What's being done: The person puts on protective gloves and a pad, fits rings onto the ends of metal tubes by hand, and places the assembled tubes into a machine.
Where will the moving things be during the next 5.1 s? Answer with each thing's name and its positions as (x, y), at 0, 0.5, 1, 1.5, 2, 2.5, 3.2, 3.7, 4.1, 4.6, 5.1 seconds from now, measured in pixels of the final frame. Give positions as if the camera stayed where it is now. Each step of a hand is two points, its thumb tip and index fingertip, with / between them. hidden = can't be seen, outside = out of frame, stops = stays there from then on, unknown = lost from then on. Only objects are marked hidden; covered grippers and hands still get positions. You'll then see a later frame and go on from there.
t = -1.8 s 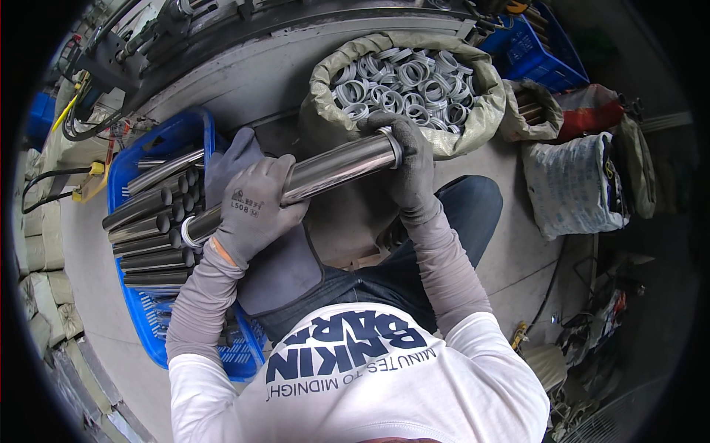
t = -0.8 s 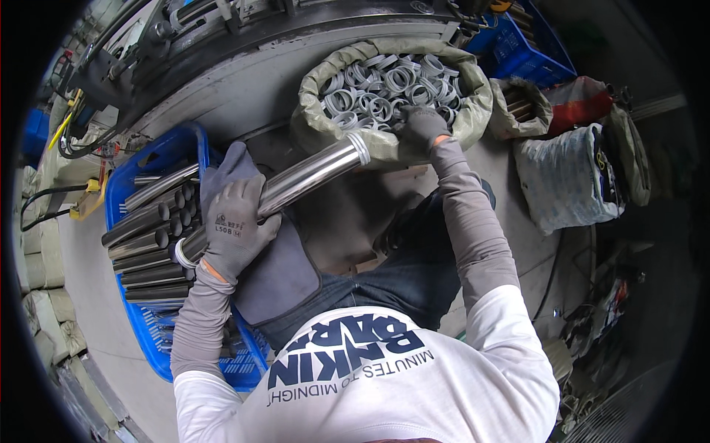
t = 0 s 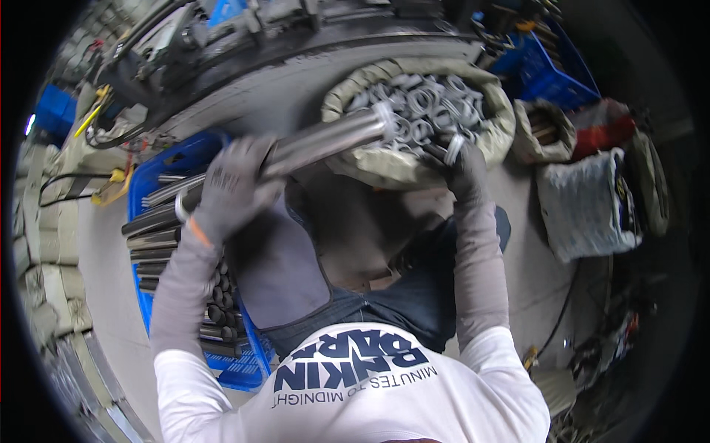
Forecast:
shiny steel tube: (280, 156) outside (278, 3) (278, 3) hidden hidden hidden hidden hidden hidden hidden
shiny steel tube: hidden hidden hidden (197, 321) (201, 318) (259, 236) (271, 224) (269, 210) (165, 175) (281, 212) (282, 217)
gray plastic ring: (184, 206) (184, 104) (199, 33) hidden hidden hidden hidden hidden hidden hidden hidden
gray plastic ring: (384, 121) outside outside outside hidden hidden hidden hidden hidden hidden hidden
gray plastic ring: (455, 150) (444, 137) (437, 137) (417, 149) (367, 169) (355, 192) (351, 195) (370, 180) (300, 189) (197, 255) (198, 254)
gray plastic ring: hidden hidden hidden hidden hidden hidden hidden hidden hidden (409, 132) (381, 178)
left hand: (273, 180)/(270, 136) outside (266, 55)/(269, 24) (192, 313)/(183, 298) (207, 325)/(194, 305) (285, 240)/(280, 206) (311, 227)/(302, 201) (317, 248)/(308, 209) (183, 179)/(175, 140) (298, 223)/(288, 191) (303, 223)/(296, 192)
right hand: (432, 151)/(433, 139) (435, 148)/(441, 132) (455, 131)/(439, 123) (461, 117)/(444, 101) (396, 140)/(371, 138) (354, 177)/(343, 170) (353, 176)/(339, 173) (362, 170)/(358, 154) (383, 125)/(395, 103) (396, 130)/(396, 109) (377, 160)/(360, 156)

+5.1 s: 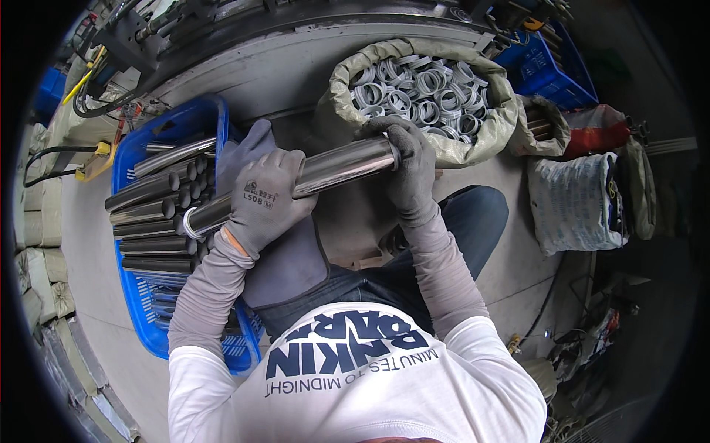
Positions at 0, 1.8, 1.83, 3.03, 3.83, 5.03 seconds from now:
shiny steel tube: (291, 183) (284, 181) (284, 172) outside outside hidden
shiny steel tube: hidden hidden hidden hidden (157, 264) (270, 200)
gray plastic ring: (192, 224) (184, 237) (184, 228) outside hidden hidden
gray plastic ring: (393, 151) (372, 140) (375, 130) outside hidden hidden
gray plastic ring: hidden (459, 102) (464, 104) (429, 142) (395, 139) (357, 174)
left hand: (306, 193)/(302, 159) (280, 196)/(276, 155) (278, 192)/(275, 150) (282, 67)/(285, 33) (172, 272)/(163, 250) (315, 206)/(309, 172)
right hand: (392, 132)/(374, 126) (452, 107)/(462, 90) (458, 103)/(460, 92) (421, 155)/(424, 121) (396, 138)/(384, 120) (359, 153)/(349, 151)

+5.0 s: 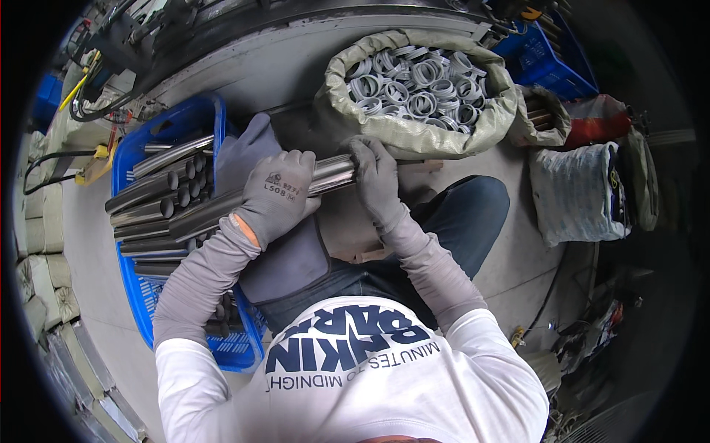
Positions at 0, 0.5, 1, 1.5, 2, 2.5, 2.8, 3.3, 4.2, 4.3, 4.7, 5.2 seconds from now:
shiny steel tube: (268, 195) (217, 119) (287, 178) (288, 178) (287, 183) (286, 181) (274, 177) (274, 176) outside outside outside hidden
gray plastic ring: (356, 167) (360, 139) (189, 227) (188, 227) (189, 226) (189, 224) (184, 242) (187, 235) outside outside hidden hidden
gray plastic ring: hidden hidden hidden (394, 141) (389, 146) (379, 148) (359, 131) (358, 136) outside outside hidden hidden
gray plastic ring: hidden hidden hidden hidden hidden hidden hidden (441, 85) (427, 114) (426, 114) (435, 116) (414, 120)
left hand: (315, 200)/(308, 166) (181, 141)/(184, 111) (302, 194)/(295, 163) (308, 185)/(298, 164) (311, 189)/(300, 168) (308, 190)/(301, 164) (275, 201)/(266, 160) (274, 204)/(264, 162) outside outside (178, 116)/(175, 90) (175, 256)/(165, 231)
right hand: (357, 146)/(347, 144) (379, 100)/(368, 97) (391, 98)/(387, 81) (397, 150)/(388, 115) (388, 131)/(372, 124) (380, 130)/(363, 126) (408, 82)/(427, 65) (460, 83)/(442, 71) (436, 105)/(425, 98) (439, 103)/(420, 96) (444, 107)/(430, 92) (421, 114)/(408, 99)

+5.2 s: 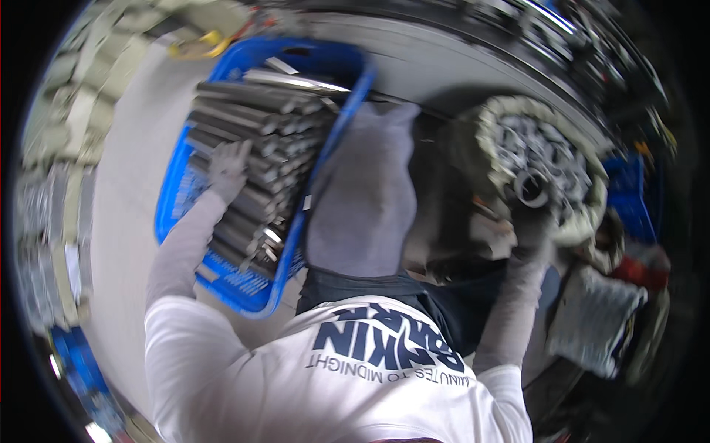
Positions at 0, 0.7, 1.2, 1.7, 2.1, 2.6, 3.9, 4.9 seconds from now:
shiny steel tube: (231, 158) (411, 180) (413, 180) (439, 83) (444, 174) (442, 176) (426, 173) (437, 174)
gray plastic ring: (531, 188) (488, 195) (472, 194) (505, 172) (316, 160) (315, 156) (300, 161) (312, 154)
left hand: (238, 175)/(243, 146) (427, 200)/(446, 165) (433, 203)/(451, 165) (401, 100)/(399, 55) (427, 184)/(442, 152) (431, 189)/(442, 163) (409, 192)/(426, 154) (409, 191)/(430, 155)
right hand: (540, 187)/(534, 168) (482, 186)/(483, 169) (483, 174)/(474, 168) (507, 158)/(529, 140) (522, 184)/(537, 161) (523, 198)/(527, 167) (525, 163)/(543, 153) (575, 200)/(562, 172)

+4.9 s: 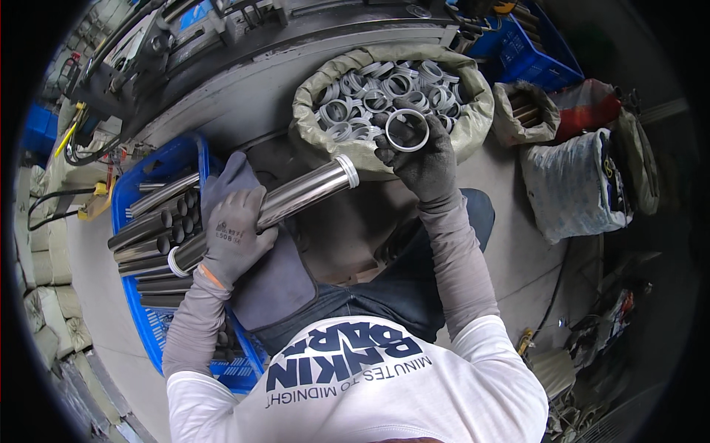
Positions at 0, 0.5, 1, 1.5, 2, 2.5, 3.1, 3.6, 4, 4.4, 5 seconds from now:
shiny steel tube: (262, 210) (231, 25) outside outside hidden hidden hidden hidden hidden hidden hidden
shiny steel tube: hidden hidden hidden hidden (136, 247) (233, 237) (241, 235) (220, 193) (229, 180) (250, 212) (250, 214)
gray plastic ring: (177, 261) (139, 95) (167, 42) hidden hidden hidden hidden hidden hidden hidden hidden
gray plastic ring: (347, 172) outside outside outside hidden hidden hidden hidden hidden hidden hidden
gray plastic ring: (407, 130) (386, 146) (382, 142) (385, 135) (348, 157) (328, 185) (321, 197) (263, 225) (220, 247) (183, 268) (185, 267)
gray plastic ring: hidden hidden hidden hidden hidden hidden hidden hidden hidden (421, 88) (345, 176)
left hand: (269, 231)/(262, 192) (240, 39)/(238, 11) (253, 2)/outside (146, 213)/(140, 192) (149, 250)/(145, 226) (276, 229)/(267, 198) (294, 226)/(285, 199) (199, 222)/(204, 189) (240, 207)/(220, 162) (269, 220)/(257, 187) (273, 220)/(262, 188)
right hand: (431, 118)/(398, 103) (377, 156)/(388, 134) (378, 153)/(388, 125) (398, 137)/(396, 105) (360, 144)/(344, 128) (326, 170)/(311, 165) (320, 176)/(311, 175) (338, 161)/(344, 133) (437, 94)/(439, 74) (418, 104)/(428, 64) (328, 175)/(330, 142)

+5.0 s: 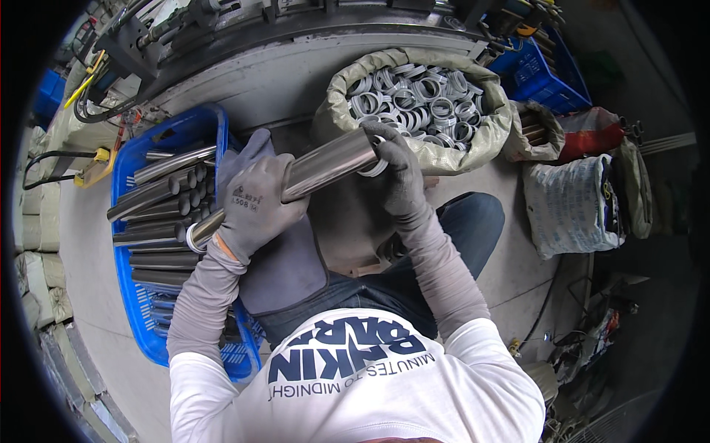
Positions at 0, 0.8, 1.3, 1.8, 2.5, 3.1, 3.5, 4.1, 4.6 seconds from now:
shiny steel tube: (284, 186) (286, 193) (275, 188) (273, 188) outside outside outside hidden hidden
shiny steel tube: hidden hidden hidden hidden hidden hidden (147, 222) (159, 227) (269, 201)
gray plastic ring: (195, 238) (189, 237) (188, 250) (188, 248) (175, 26) (206, 6) hidden hidden hidden
gray plastic ring: (374, 164) (368, 162) (357, 141) (358, 146) outside outside outside hidden hidden
gray plastic ring: hidden hidden hidden (431, 100) (404, 135) (398, 135) (413, 136) (376, 145) (361, 172)
left hand: (300, 198)/(294, 163) (303, 205)/(297, 177) (286, 204)/(277, 169) (285, 207)/(276, 167) outside (285, 12)/outside (151, 210)/(149, 190) (178, 224)/(167, 191) (314, 201)/(319, 162)
right hand: (361, 160)/(366, 129) (369, 141)/(351, 144) (420, 101)/(446, 91) (438, 107)/(438, 83) (404, 140)/(403, 118) (401, 145)/(394, 119) (424, 127)/(409, 107) (392, 121)/(363, 125) (357, 158)/(342, 152)

